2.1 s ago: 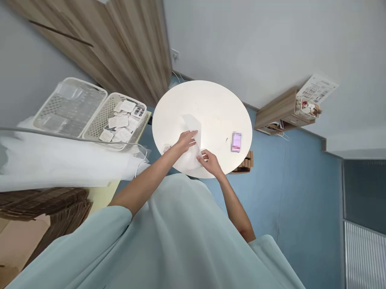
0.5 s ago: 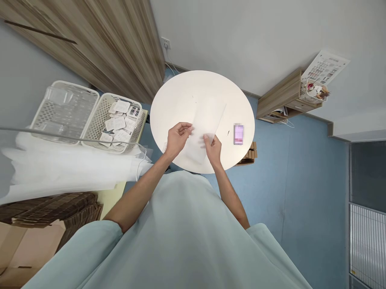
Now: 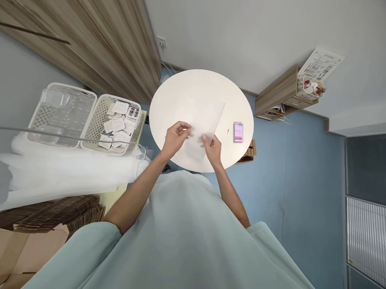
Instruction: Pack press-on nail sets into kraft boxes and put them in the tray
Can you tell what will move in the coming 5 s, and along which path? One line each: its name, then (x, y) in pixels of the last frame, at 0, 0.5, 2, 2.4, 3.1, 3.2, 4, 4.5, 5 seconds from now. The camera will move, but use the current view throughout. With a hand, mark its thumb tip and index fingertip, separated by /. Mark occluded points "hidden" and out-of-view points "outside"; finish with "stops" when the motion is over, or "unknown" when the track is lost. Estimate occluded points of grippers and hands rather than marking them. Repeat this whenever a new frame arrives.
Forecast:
white foam wrap sheet: (204, 128) (202, 129) (201, 124) (194, 130) (202, 136) stops
small clear press-on nail case: (169, 147) (169, 147) (169, 147) (169, 147) (169, 147) (169, 147) (169, 147) (171, 148) (192, 151)
left hand: (193, 129)/(190, 129) (195, 131)/(193, 131) (193, 140)/(191, 145) (190, 133)/(186, 137) (190, 150)/(186, 149) (189, 155)/(185, 153) (186, 151)/(184, 148) (170, 154)/(173, 144) (190, 158)/(192, 148)
right hand: (203, 135)/(201, 137) (207, 135)/(197, 138) (210, 114)/(211, 121) (199, 132)/(203, 137) (213, 129)/(215, 131) (213, 128)/(214, 130) (210, 157)/(212, 155) (212, 157)/(215, 157) (212, 158)/(213, 160)

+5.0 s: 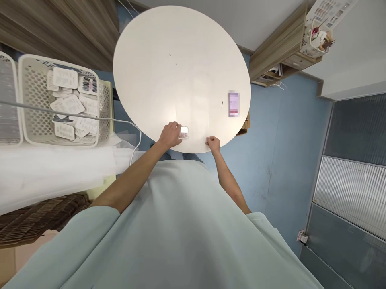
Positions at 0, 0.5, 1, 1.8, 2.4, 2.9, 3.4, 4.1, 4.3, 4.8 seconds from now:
white foam wrap sheet: (193, 114) (195, 113) (188, 103) (183, 99) (184, 99) (186, 108) (181, 110) (181, 116) (182, 117) (183, 119)
left hand: (181, 140)/(182, 128) (185, 140)/(187, 130) (180, 131)/(180, 132) (179, 135)/(179, 137) (181, 136)/(183, 128) (186, 148)/(190, 135) (184, 145)/(187, 135) (178, 132)/(176, 128) (178, 131)/(174, 126) (183, 136)/(183, 122)
right hand: (206, 137)/(207, 138) (206, 138)/(207, 141) (185, 138)/(185, 141) (192, 135)/(193, 135) (189, 134)/(190, 135) (189, 135)/(191, 140) (196, 142)/(189, 135) (190, 129)/(190, 129) (190, 128)/(190, 128) (187, 133)/(183, 123)

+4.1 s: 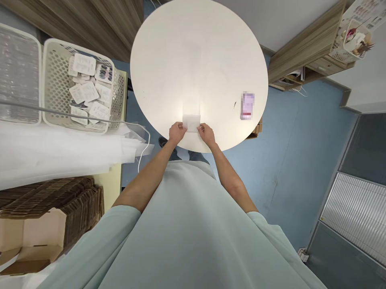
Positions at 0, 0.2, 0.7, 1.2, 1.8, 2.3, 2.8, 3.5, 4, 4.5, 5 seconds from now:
white foam wrap sheet: (191, 112) (192, 113) (192, 116) (191, 125) (191, 117) (192, 116) (192, 124) (191, 119) (192, 115) (192, 119) (191, 126)
left hand: (186, 128)/(184, 125) (186, 127)/(183, 122) (191, 133)/(192, 119) (188, 142)/(188, 131) (186, 128)/(184, 129) (186, 125)/(193, 119) (187, 143)/(191, 130) (188, 128)/(185, 134) (186, 126)/(188, 116) (186, 131)/(190, 120) (186, 143)/(186, 133)
right hand: (198, 127)/(198, 127) (198, 126)/(199, 126) (195, 131)/(192, 120) (192, 141)/(193, 133) (197, 127)/(198, 124) (197, 127)/(193, 118) (193, 142)/(193, 131) (196, 130)/(196, 133) (196, 125)/(195, 117) (194, 136)/(193, 121) (192, 144)/(193, 134)

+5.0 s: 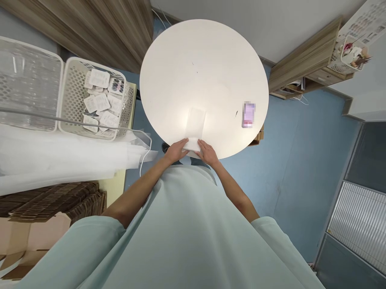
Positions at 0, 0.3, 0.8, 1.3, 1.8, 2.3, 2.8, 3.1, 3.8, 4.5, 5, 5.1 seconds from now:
white foam wrap sheet: (194, 133) (194, 126) (192, 129) (194, 136) (194, 136) (192, 136) (186, 136) (172, 132) stops
left hand: (189, 150)/(189, 140) (188, 138)/(186, 142) (186, 135)/(186, 128) (192, 153)/(194, 142) (192, 143)/(189, 143) (191, 138)/(188, 141) (183, 140)/(179, 138) (168, 138)/(167, 136) (165, 149)/(166, 148) (135, 170)/(135, 166) (60, 224)/(55, 218) (65, 224)/(59, 218)
right hand: (195, 151)/(196, 141) (199, 137)/(199, 141) (198, 133)/(198, 127) (195, 151)/(194, 141) (197, 143)/(198, 139) (199, 136)/(194, 131) (189, 141)/(192, 142) (175, 138)/(178, 139) (188, 145)/(187, 145) (162, 165)/(163, 163) (101, 205)/(107, 199) (86, 214)/(92, 208)

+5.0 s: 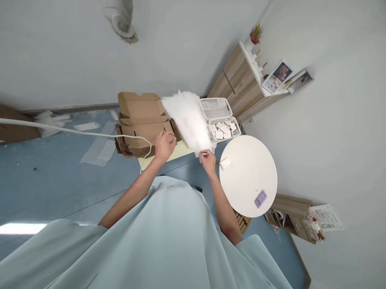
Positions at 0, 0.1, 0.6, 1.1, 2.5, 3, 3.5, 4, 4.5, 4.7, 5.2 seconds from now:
kraft cardboard mailer box: (144, 119) (144, 119) (144, 119) (146, 119) (256, 166) (251, 179) (240, 178) stops
left hand: (174, 139)/(175, 135) (168, 140)/(167, 136) (164, 136)/(166, 140) (162, 141)/(166, 143) (249, 177)/(254, 182) (241, 191)/(244, 194) (225, 186)/(231, 183) (226, 179)/(226, 182) (226, 177)/(229, 172) (227, 176)/(231, 173) (229, 174)/(231, 171)
right hand: (200, 153)/(200, 154) (193, 149)/(193, 149) (176, 146)/(173, 144) (172, 148)/(170, 147) (266, 183)/(261, 182) (255, 196)/(252, 196) (245, 198)/(243, 198) (241, 182)/(244, 179) (231, 191)/(242, 182) stops

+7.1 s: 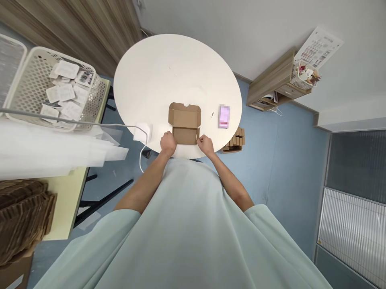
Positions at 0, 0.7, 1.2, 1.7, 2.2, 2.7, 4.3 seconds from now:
white foam wrap sheet: (142, 132) (142, 132) (142, 132) (145, 131) (149, 129) (183, 131) (185, 138)
left hand: (171, 139)/(171, 137) (172, 140)/(172, 139) (171, 135)/(165, 134) (148, 132)/(137, 130) (149, 133)/(140, 127) (181, 131)/(173, 132) (178, 121)/(170, 112)
right hand: (199, 140)/(198, 141) (199, 138)/(199, 139) (198, 134)/(202, 139) (195, 135)/(198, 138) (194, 137)/(196, 142) (188, 132)/(188, 132) (199, 121)/(203, 119)

